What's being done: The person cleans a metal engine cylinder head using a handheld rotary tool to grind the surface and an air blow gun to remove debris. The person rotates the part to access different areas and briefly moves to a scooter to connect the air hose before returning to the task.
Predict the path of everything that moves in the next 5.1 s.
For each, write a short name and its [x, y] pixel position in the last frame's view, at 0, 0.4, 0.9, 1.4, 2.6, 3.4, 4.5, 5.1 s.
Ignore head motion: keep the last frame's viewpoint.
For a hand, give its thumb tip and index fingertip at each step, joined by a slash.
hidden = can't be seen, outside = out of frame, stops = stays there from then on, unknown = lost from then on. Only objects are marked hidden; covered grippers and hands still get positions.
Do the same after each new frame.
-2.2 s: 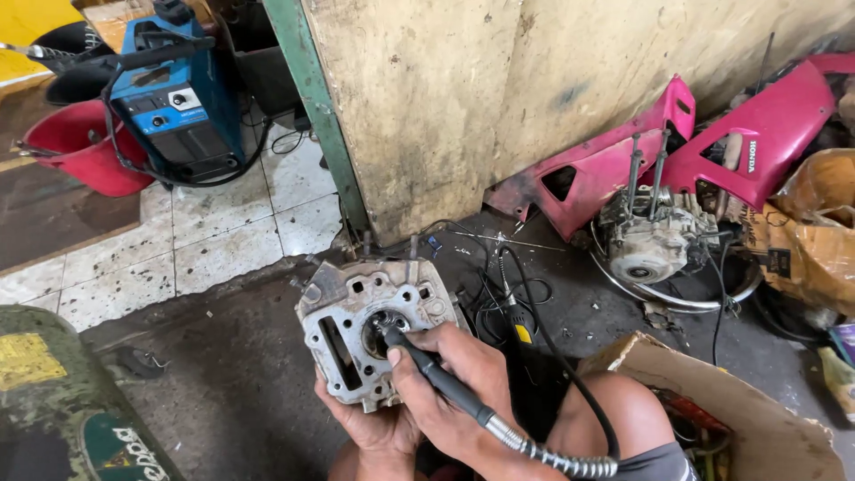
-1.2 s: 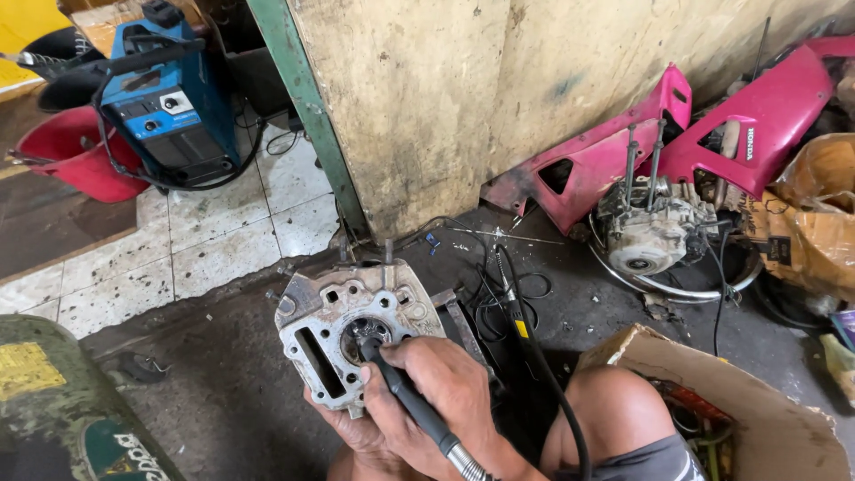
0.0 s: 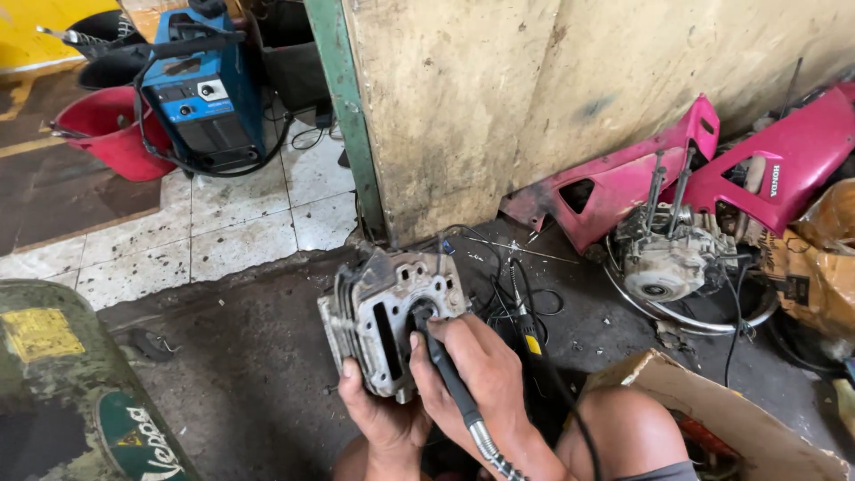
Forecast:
metal engine cylinder head: [391, 318] [393, 318] [400, 322] [400, 327] [404, 325] [467, 347] [457, 353] [457, 332]
rotary tool handpiece with flexible shaft: [450, 375] [494, 388] [482, 385] [504, 367] [495, 372] [592, 328] [477, 293] [580, 444]
left hand: [347, 366]/[381, 307] [347, 358]/[386, 306] [354, 363]/[392, 307] [355, 366]/[390, 308] [351, 366]/[392, 317] [409, 379]/[443, 344] [374, 344]/[421, 291] [380, 345]/[428, 308]
right hand: [419, 339]/[430, 335] [449, 349]/[460, 345] [442, 345]/[452, 345] [449, 336]/[465, 350] [442, 343]/[457, 361] [567, 276]/[548, 269] [430, 276]/[427, 262] [526, 403]/[524, 363]

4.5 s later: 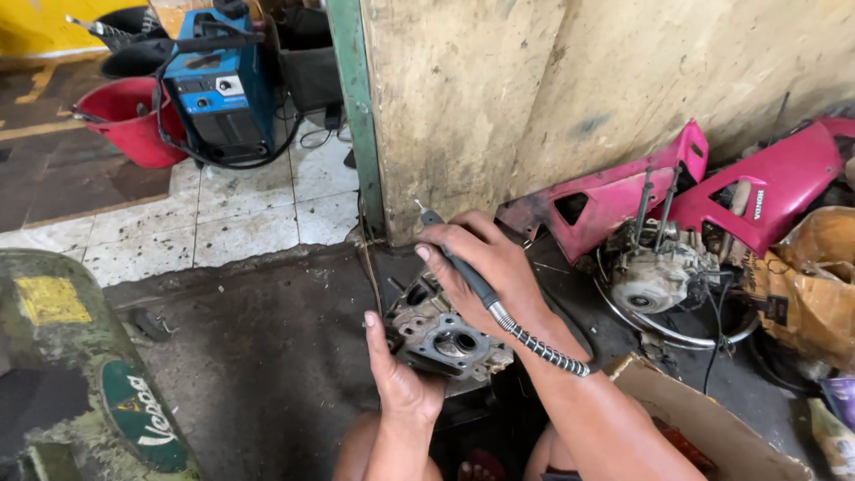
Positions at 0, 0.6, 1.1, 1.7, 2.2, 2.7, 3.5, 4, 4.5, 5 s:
metal engine cylinder head: [445, 327] [448, 316] [432, 305] [441, 307] [439, 308] [436, 306] [431, 307] stops
rotary tool handpiece with flexible shaft: [466, 270] [549, 406] [479, 401] [482, 377] [482, 377] [478, 374] [478, 380] [477, 383] [477, 384] [471, 380]
left hand: [370, 316]/[416, 275] [375, 322]/[422, 293] [367, 322]/[403, 289] [369, 325]/[410, 296] [369, 325]/[406, 297] [362, 326]/[403, 295] [361, 329]/[402, 298] stops
right hand: [425, 252]/[423, 240] [503, 368]/[505, 336] [443, 376]/[450, 364] [444, 358]/[452, 345] [442, 354]/[449, 346] [441, 354]/[445, 348] [438, 354]/[448, 353] stops

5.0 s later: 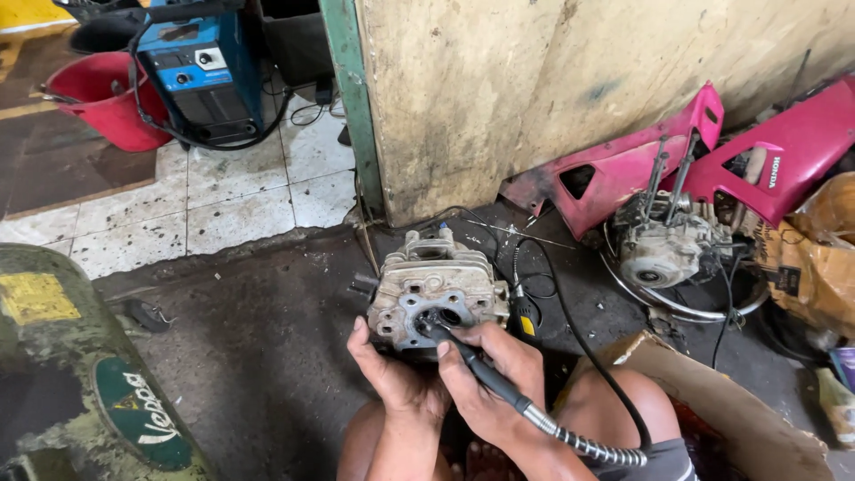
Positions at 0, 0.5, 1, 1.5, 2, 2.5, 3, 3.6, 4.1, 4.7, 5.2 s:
left hand: [360, 322]/[404, 286] [363, 321]/[407, 283] [361, 322]/[401, 285] [359, 322]/[400, 283] [360, 319]/[401, 282] [360, 319]/[398, 283] [363, 321]/[403, 284] [349, 327]/[395, 280] [358, 322]/[388, 281] stops

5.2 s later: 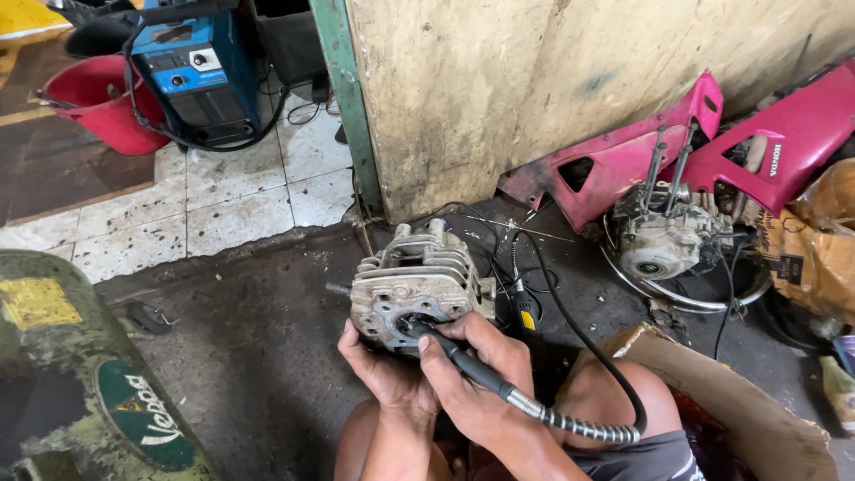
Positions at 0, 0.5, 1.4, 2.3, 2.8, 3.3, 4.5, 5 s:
right hand: [428, 344]/[447, 350] [426, 343]/[438, 352] [420, 347]/[427, 346] [425, 346]/[432, 338] [426, 348]/[440, 352] [421, 352]/[436, 364] [427, 347]/[439, 358] [425, 350]/[436, 354]

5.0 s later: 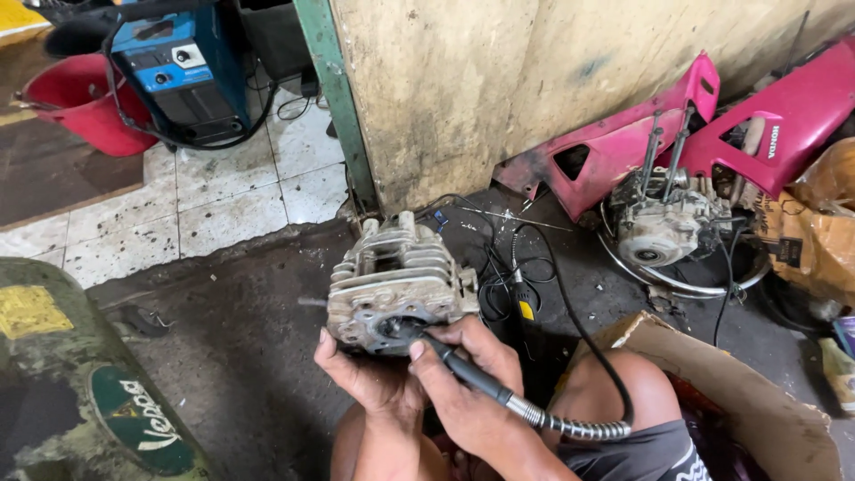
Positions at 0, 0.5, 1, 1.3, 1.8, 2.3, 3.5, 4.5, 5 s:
metal engine cylinder head: [399, 285] [401, 285] [407, 283] [409, 283] [407, 286] [425, 285] [421, 261] [416, 295] [390, 269]
rotary tool handpiece with flexible shaft: [469, 371] [473, 370] [462, 374] [459, 375] [458, 374] [542, 299] [536, 236] [524, 150] [566, 182]
left hand: [325, 329]/[362, 279] [325, 330]/[365, 279] [329, 326]/[369, 278] [330, 326]/[373, 278] [331, 329]/[372, 278] [336, 335]/[377, 278] [325, 298]/[412, 260] [296, 320]/[369, 234] [323, 313]/[383, 246]
right hand: [417, 348]/[428, 351] [422, 345]/[433, 351] [422, 350]/[427, 350] [423, 349]/[427, 343] [422, 348]/[428, 354] [522, 254]/[501, 254] [506, 187]/[488, 187] [483, 119]/[463, 126] [522, 154]/[518, 150]

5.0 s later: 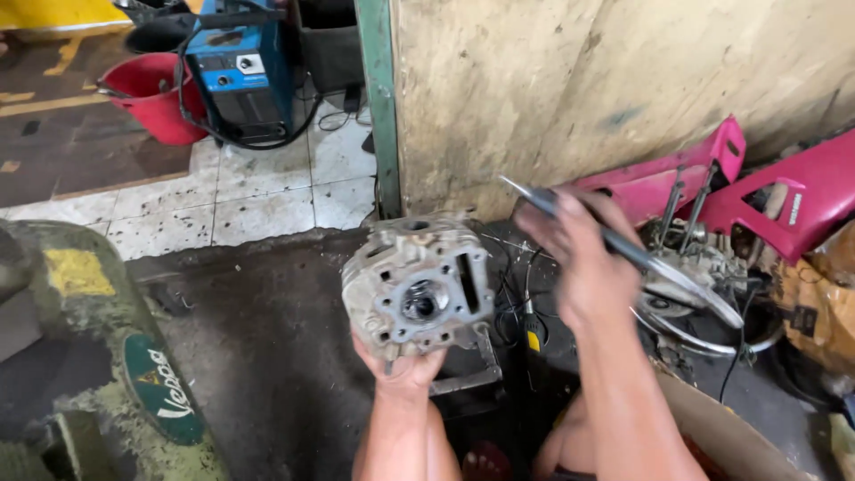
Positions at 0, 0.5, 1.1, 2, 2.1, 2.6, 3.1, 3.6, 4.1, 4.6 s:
metal engine cylinder head: [417, 287] [397, 257] [408, 272] [425, 267] [426, 269] [421, 270] [430, 278] [438, 281] [431, 285] [446, 282]
rotary tool handpiece with flexible shaft: [594, 230] [590, 348] [499, 321] [490, 330] [497, 327] [484, 333] [503, 342] [528, 325] [521, 328] [522, 320]
left hand: [351, 319]/[412, 266] [344, 310]/[391, 269] [328, 309]/[371, 277] [343, 317]/[381, 293] [347, 317]/[383, 294] [353, 315]/[386, 297] [352, 313]/[382, 298] [359, 312]/[386, 302] [367, 312]/[391, 308] [369, 313]/[390, 313]
right hand: [557, 200]/[554, 195] [525, 322]/[541, 319] [464, 304]/[475, 306] [450, 306]/[459, 298] [453, 304]/[466, 297] [446, 308]/[459, 299] [460, 321]/[474, 326] [476, 312]/[489, 323] [469, 311]/[484, 326] [476, 302]/[486, 312]

